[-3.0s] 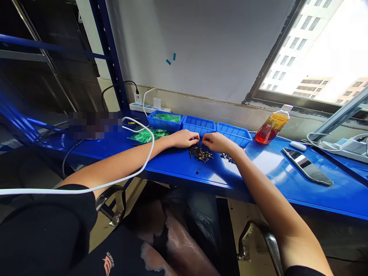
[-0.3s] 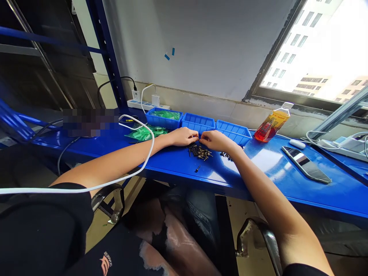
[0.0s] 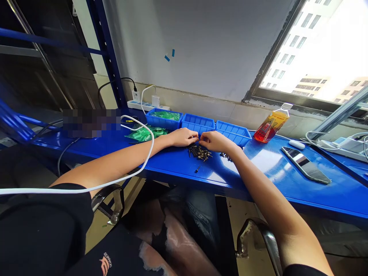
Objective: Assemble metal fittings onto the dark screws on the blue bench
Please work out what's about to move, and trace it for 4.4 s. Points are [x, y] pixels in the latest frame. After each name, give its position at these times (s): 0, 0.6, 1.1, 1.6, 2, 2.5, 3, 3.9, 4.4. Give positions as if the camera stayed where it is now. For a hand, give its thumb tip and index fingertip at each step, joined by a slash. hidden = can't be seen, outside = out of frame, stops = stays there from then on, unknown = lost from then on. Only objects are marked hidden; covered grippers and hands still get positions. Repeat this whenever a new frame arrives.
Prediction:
left hand: [197, 140]/[194, 144] [197, 140]/[193, 144] [197, 140]/[194, 143] [198, 139]/[196, 142] [198, 138]/[194, 142] [197, 135]/[195, 140] [198, 136]/[197, 140] [198, 133]/[197, 139] [196, 132]/[194, 139]
right hand: [199, 143]/[200, 143] [200, 143]/[200, 144] [199, 143]/[200, 144] [198, 142]/[198, 142] [202, 137]/[199, 139] [201, 138]/[198, 135] [201, 134]/[199, 135] stops

